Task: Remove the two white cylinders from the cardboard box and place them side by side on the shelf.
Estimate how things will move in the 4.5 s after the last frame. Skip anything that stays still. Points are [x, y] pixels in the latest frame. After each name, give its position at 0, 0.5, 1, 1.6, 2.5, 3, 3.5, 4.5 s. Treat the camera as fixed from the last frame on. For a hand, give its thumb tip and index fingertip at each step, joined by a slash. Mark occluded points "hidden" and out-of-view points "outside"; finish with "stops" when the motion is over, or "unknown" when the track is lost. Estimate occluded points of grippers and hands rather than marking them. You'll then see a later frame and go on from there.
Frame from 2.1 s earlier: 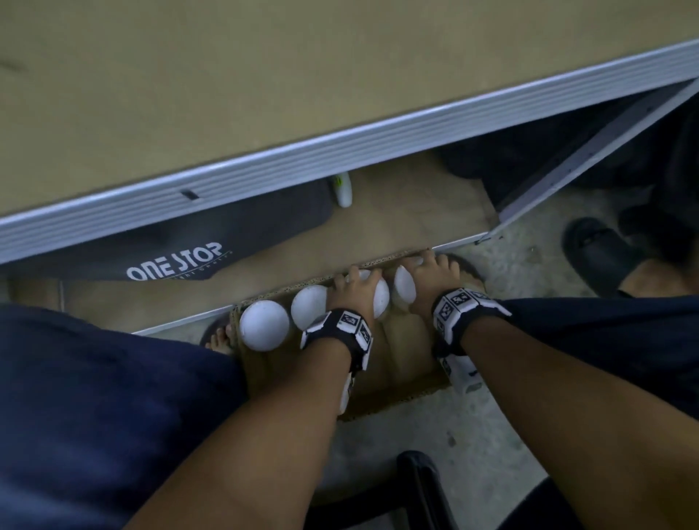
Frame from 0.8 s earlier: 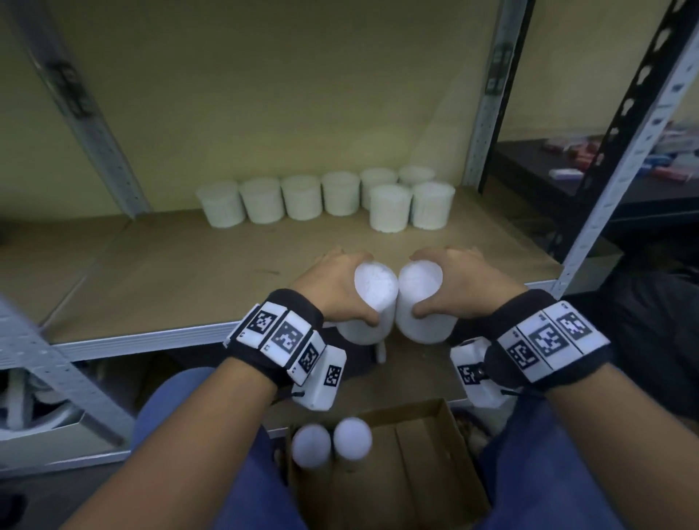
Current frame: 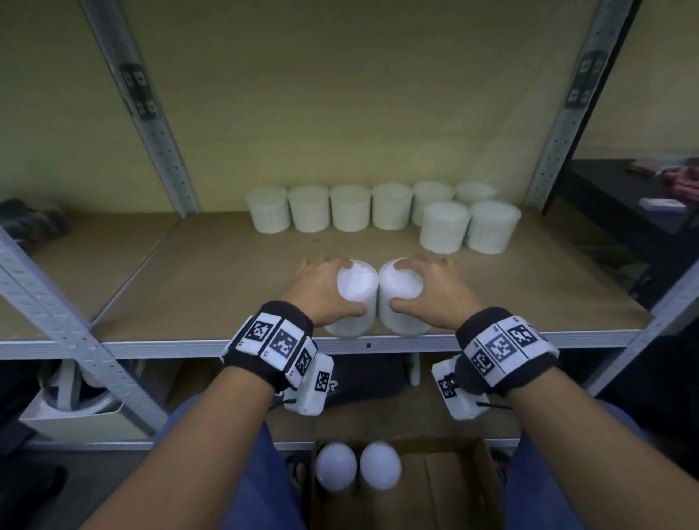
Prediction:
white cylindrical tub: [353, 297] [353, 298] [354, 294] [357, 261] [356, 228] stops
white cylindrical tub: [403, 296] [404, 296] [402, 293] [399, 259] [393, 226] stops
left hand: [366, 307]/[350, 263] [370, 302]/[361, 273] [348, 288]/[362, 278] [355, 251]/[366, 244] [350, 217]/[361, 215] [358, 229]/[356, 211] [363, 302]/[361, 281] [346, 470]/[345, 441]
right hand: [389, 303]/[395, 264] [402, 290]/[406, 273] [413, 288]/[404, 279] [411, 253]/[401, 246] [405, 220]/[398, 218] [396, 231]/[396, 218] [386, 306]/[386, 289] [383, 472]/[384, 442]

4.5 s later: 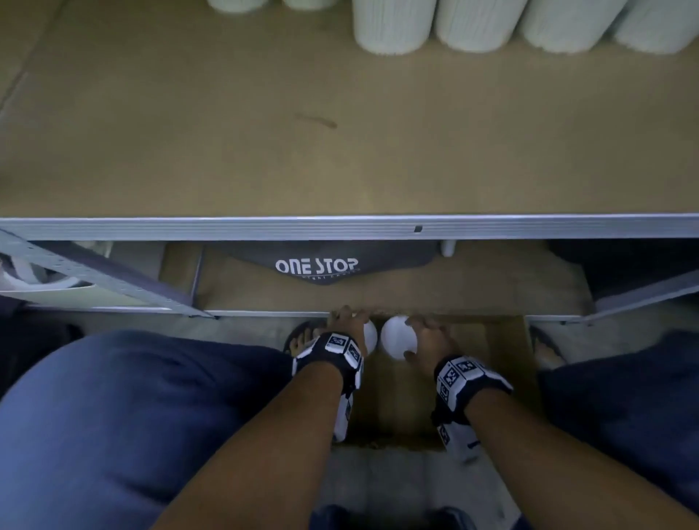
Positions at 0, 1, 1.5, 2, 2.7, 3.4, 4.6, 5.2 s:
white cylindrical tub: [360, 337] [365, 335] [385, 322] [384, 264] [367, 155] [350, 144] [219, 5] outside
white cylindrical tub: [399, 337] [404, 336] [429, 323] [496, 282] [474, 155] [454, 140] outside outside
left hand: [366, 349]/[365, 318] [375, 347]/[372, 320] [390, 367]/[400, 302] [407, 326]/[410, 175] [405, 179]/[370, 69] [348, 145]/[366, 108] outside outside
right hand: [408, 352]/[410, 320] [393, 352]/[389, 319] [417, 361]/[406, 296] [481, 341]/[458, 205] [447, 177]/[462, 86] [465, 146]/[467, 98] outside outside

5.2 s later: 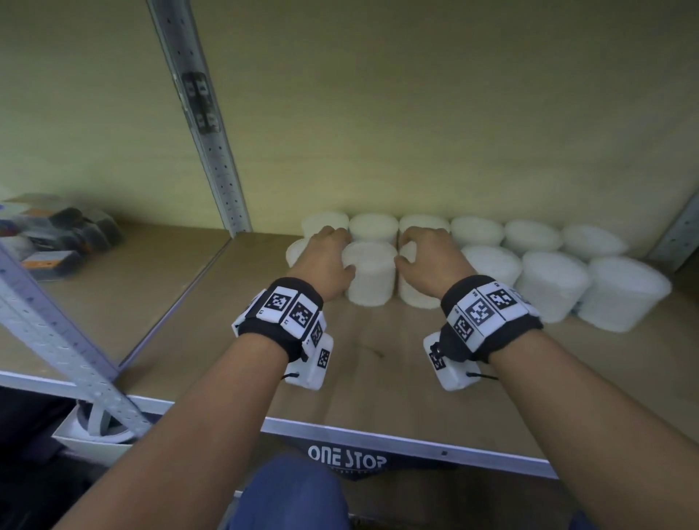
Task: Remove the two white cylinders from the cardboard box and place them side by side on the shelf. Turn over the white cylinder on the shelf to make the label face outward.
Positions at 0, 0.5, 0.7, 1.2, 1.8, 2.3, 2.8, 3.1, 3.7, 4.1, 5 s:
left hand: [353, 265]/[349, 240] [507, 255]/[496, 229] [565, 267]/[546, 241] [590, 276]/[562, 257] stops
right hand: [400, 255]/[402, 240] [579, 256]/[581, 245] [623, 268]/[628, 260] [615, 276]/[630, 265] [640, 284]/[619, 260] [608, 275]/[632, 265] [618, 282]/[622, 262] [613, 270]/[625, 256] [612, 284]/[611, 259] [610, 272]/[622, 261] [609, 274]/[624, 259]

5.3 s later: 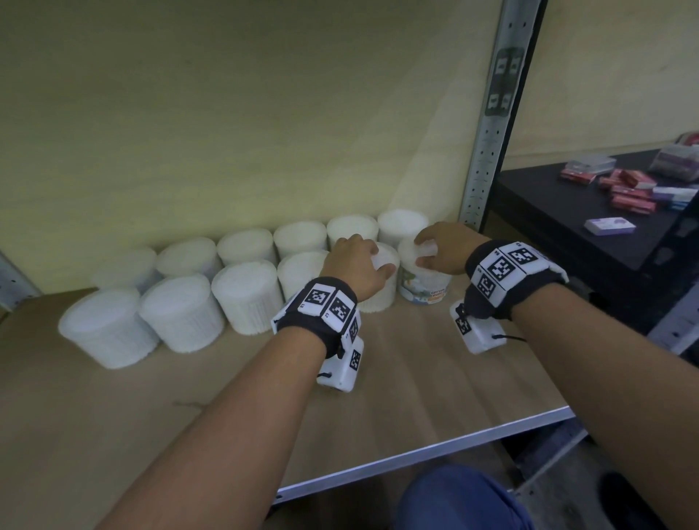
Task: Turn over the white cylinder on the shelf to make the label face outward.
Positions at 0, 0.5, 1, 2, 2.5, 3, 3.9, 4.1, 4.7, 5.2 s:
white cylindrical tub: [375, 279] [375, 279] [373, 279] [373, 278] [373, 278] [373, 277] [375, 284] [382, 298] [418, 365] [421, 372]
white cylindrical tub: [423, 272] [423, 272] [424, 271] [425, 272] [425, 272] [425, 272] [427, 277] [437, 291] [494, 362] [505, 373]
left hand: [393, 263]/[375, 248] [392, 265]/[375, 248] [381, 254]/[380, 238] [394, 257]/[368, 242] [386, 263]/[373, 241] [392, 258]/[367, 245] [384, 273]/[381, 248] [393, 288]/[388, 261] [443, 363]/[431, 319] [443, 354]/[433, 308]
right hand: [414, 258]/[417, 237] [418, 260]/[417, 239] [417, 260]/[417, 240] [417, 259]/[417, 238] [418, 260]/[417, 239] [418, 260]/[417, 239] [420, 266]/[419, 244] [431, 280]/[428, 256] [488, 350]/[476, 315] [492, 346]/[479, 310]

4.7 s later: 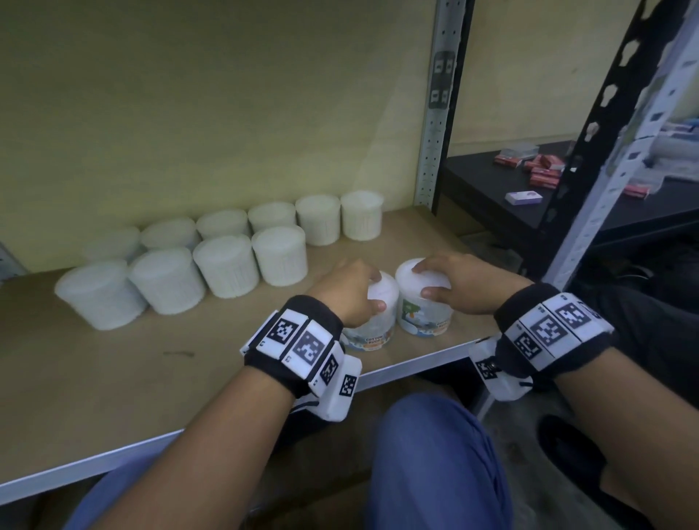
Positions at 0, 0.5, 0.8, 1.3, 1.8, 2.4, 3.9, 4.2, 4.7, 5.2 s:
white cylindrical tub: [370, 311] [371, 315] [361, 322] stops
left hand: [385, 300]/[378, 271] [383, 291]/[378, 260] [305, 266]/[308, 243] [225, 243]/[218, 228] [235, 248]/[225, 234] stops
right hand: [420, 290]/[414, 266] [421, 283]/[414, 260] [353, 252]/[350, 238] [261, 234]/[273, 221] [258, 243]/[280, 225] [275, 239]/[263, 227] [277, 245]/[268, 228] [275, 232]/[274, 225] [269, 243]/[278, 221] [283, 238]/[263, 227]

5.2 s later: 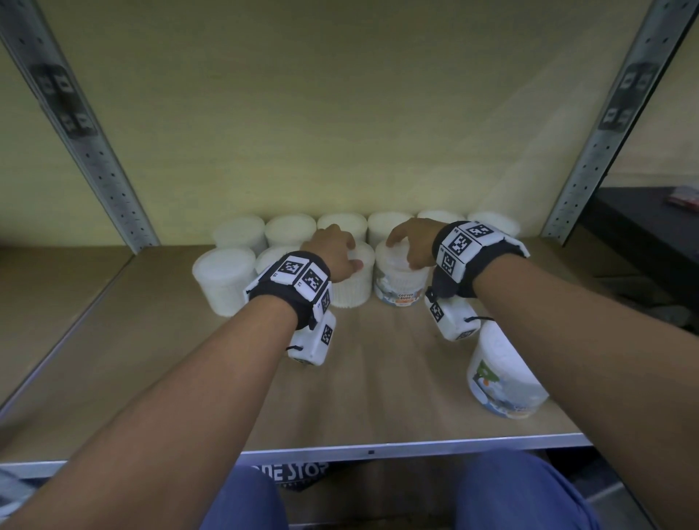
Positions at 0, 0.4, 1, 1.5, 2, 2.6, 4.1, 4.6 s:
white cylindrical tub: [351, 275] [349, 276] [351, 276] [350, 275] [351, 274] [351, 273] [349, 297] [351, 356]
white cylindrical tub: [401, 273] [400, 274] [400, 275] [400, 274] [400, 274] [400, 274] [406, 299] [421, 359]
left hand: [360, 262]/[350, 244] [352, 263]/[354, 243] [370, 257]/[348, 241] [346, 257]/[365, 240] [368, 256]/[346, 240] [359, 250]/[354, 233] [350, 284]/[362, 259] [354, 341]/[368, 308]
right hand: [416, 257]/[390, 240] [415, 257]/[390, 238] [412, 257]/[390, 236] [410, 254]/[392, 235] [410, 259]/[392, 236] [411, 258]/[392, 237] [419, 286]/[395, 259] [439, 347]/[405, 306]

